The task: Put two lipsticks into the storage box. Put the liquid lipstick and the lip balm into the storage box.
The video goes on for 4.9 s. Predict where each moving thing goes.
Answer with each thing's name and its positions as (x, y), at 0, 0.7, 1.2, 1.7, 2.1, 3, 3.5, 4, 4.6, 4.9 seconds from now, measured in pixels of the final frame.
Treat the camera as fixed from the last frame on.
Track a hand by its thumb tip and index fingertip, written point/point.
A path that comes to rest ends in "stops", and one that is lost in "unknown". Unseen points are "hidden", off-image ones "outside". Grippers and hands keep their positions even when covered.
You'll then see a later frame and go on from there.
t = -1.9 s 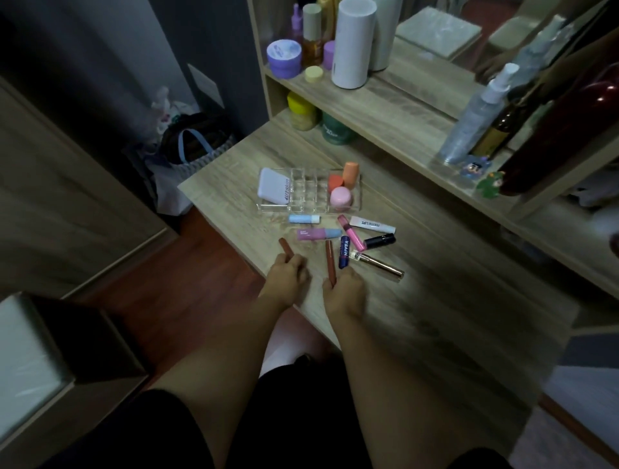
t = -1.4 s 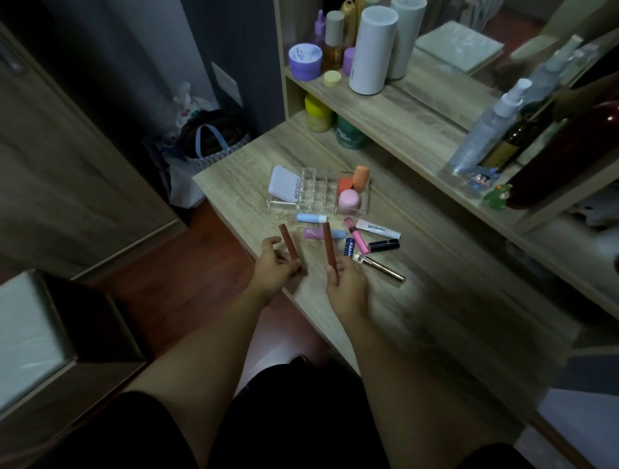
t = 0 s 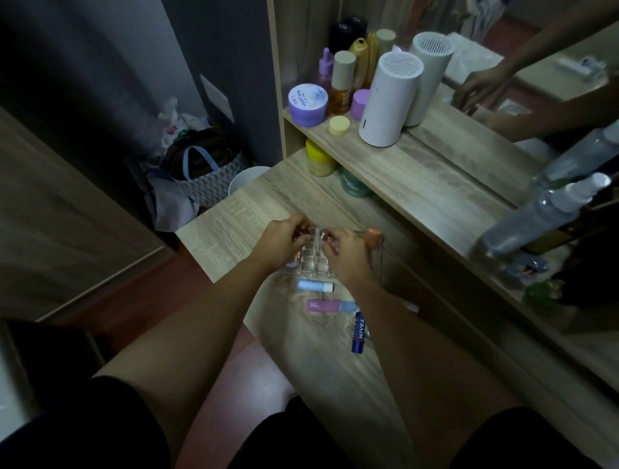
pink liquid lipstick with blue cap: (330, 306) (330, 306) (330, 306) (340, 309) (339, 310) (292, 240) (297, 246) (310, 241) stops
metallic gold lip gloss tube: (388, 340) (388, 340) (388, 340) (383, 342) (389, 332) (351, 230) (345, 231) (340, 227) stops
white squeeze tube: (411, 307) (411, 307) (411, 307) (411, 307) (411, 307) (411, 307) (411, 307) (411, 307) (411, 307) (387, 300)
left hand: (306, 237)/(306, 226) (308, 234)/(308, 221) (322, 284)/(319, 277) (337, 322)/(331, 304) (336, 322)/(331, 299) (304, 245)/(293, 241) (308, 249)/(296, 251) (320, 246)/(302, 242) (352, 299)/(360, 291) (363, 300)/(367, 289)
right hand: (323, 241)/(325, 233) (325, 240)/(327, 228) (357, 280)/(356, 272) (388, 361)/(386, 338) (392, 347)/(390, 334) (349, 241)/(352, 230) (344, 239)/(348, 227) (340, 237)/(346, 222) (397, 290)/(393, 283) (393, 303)/(386, 291)

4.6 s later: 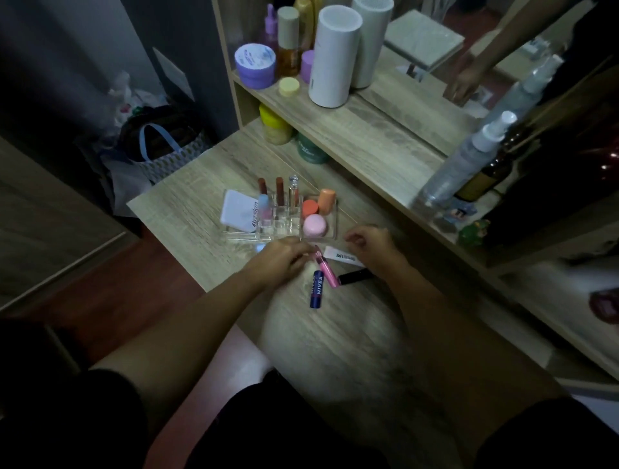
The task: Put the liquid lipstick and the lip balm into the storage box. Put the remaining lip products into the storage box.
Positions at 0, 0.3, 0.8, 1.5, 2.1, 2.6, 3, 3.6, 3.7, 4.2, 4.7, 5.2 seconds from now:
bright pink lip gloss: (326, 268) (328, 271) (323, 269) (272, 212) (273, 205) (277, 208) stops
white squeeze tube: (342, 256) (340, 255) (350, 246) (307, 204) (293, 203) (293, 215) (294, 210) stops
light blue lip balm: (262, 248) (262, 248) (262, 248) (262, 248) (262, 248) (262, 248) (262, 248) (277, 249) (276, 250) (259, 276) (248, 219) (256, 220)
dark blue Nivea lip balm: (316, 289) (316, 289) (316, 289) (316, 289) (316, 289) (316, 289) (316, 289) (316, 289) (306, 288) (303, 277) (282, 218) (277, 217)
left hand: (307, 257)/(315, 250) (319, 258)/(324, 249) (311, 255)/(315, 244) (265, 215)/(265, 206) (274, 208)/(274, 192) (279, 205)/(275, 199) (278, 204)/(273, 192) (268, 253)/(273, 243) (268, 254)/(270, 244) (259, 282)/(257, 272) (246, 223)/(244, 212) (261, 225)/(254, 218)
right hand: (351, 247)/(348, 241) (348, 260)/(343, 251) (353, 253)/(351, 242) (310, 210)/(312, 200) (297, 207)/(298, 199) (299, 216)/(299, 210) (299, 219)/(301, 205) (307, 281)/(319, 268) (305, 285)/(318, 271) (300, 277)/(303, 266) (281, 228)/(289, 211) (276, 228)/(280, 211)

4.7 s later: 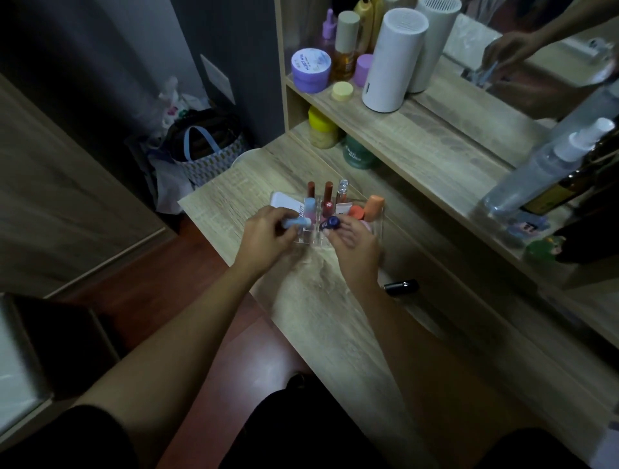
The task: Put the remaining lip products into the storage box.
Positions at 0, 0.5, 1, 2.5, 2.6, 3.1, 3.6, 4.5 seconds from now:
light blue lip balm: (297, 222) (304, 224) (307, 224) stops
black lipstick: (400, 288) (400, 288) (400, 288) (397, 291) (395, 285) (356, 242) (346, 227) (338, 230)
left hand: (295, 226)/(293, 215) (308, 229)/(301, 222) (309, 228)/(304, 215) (354, 308)/(346, 277) (354, 307)/(346, 277) (327, 285)/(319, 256) (324, 289)/(314, 259) (324, 290)/(315, 261)
right hand: (328, 234)/(337, 217) (323, 233)/(328, 216) (324, 240)/(329, 222) (403, 294)/(395, 276) (400, 290)/(396, 276) (347, 255)/(353, 237) (339, 234)/(344, 223) (333, 239)/(341, 228)

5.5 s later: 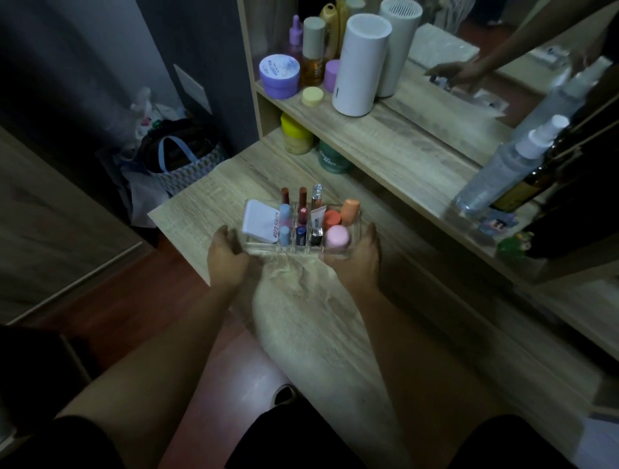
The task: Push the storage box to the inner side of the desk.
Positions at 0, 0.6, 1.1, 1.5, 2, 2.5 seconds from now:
slim brown lipstick: (285, 196) (285, 196) (318, 214) (386, 256) (460, 301) (483, 302)
slim brown lipstick: (303, 197) (303, 197) (336, 218) (404, 264) (477, 314) (499, 314)
pink liquid lipstick with blue cap: (285, 215) (286, 214) (314, 233) (377, 273) (445, 315) (467, 315)
metallic gold lip gloss tube: (317, 196) (318, 196) (351, 220) (420, 269) (493, 323) (515, 325)
bright pink lip gloss: (303, 216) (302, 216) (331, 238) (393, 281) (459, 327) (480, 328)
white squeeze tube: (317, 219) (317, 218) (346, 243) (406, 290) (470, 338) (490, 340)
light blue lip balm: (284, 235) (285, 235) (310, 255) (367, 295) (431, 334) (452, 333)
dark blue Nivea lip balm: (301, 235) (302, 236) (326, 257) (383, 300) (444, 344) (462, 343)
black lipstick: (316, 237) (317, 238) (341, 261) (393, 305) (450, 348) (465, 348)
clear cosmetics storage box: (301, 229) (301, 229) (327, 249) (384, 289) (445, 333) (464, 333)
left hand: (252, 249)/(230, 228) (265, 243)/(256, 212) (285, 257)/(282, 224) (338, 288)/(339, 252) (397, 319)/(407, 283) (422, 320)/(427, 283)
right hand: (320, 256)/(366, 222) (323, 256)/(356, 214) (342, 283)/(388, 243) (393, 329)/(453, 297) (446, 373)/(499, 360) (461, 371)/(509, 364)

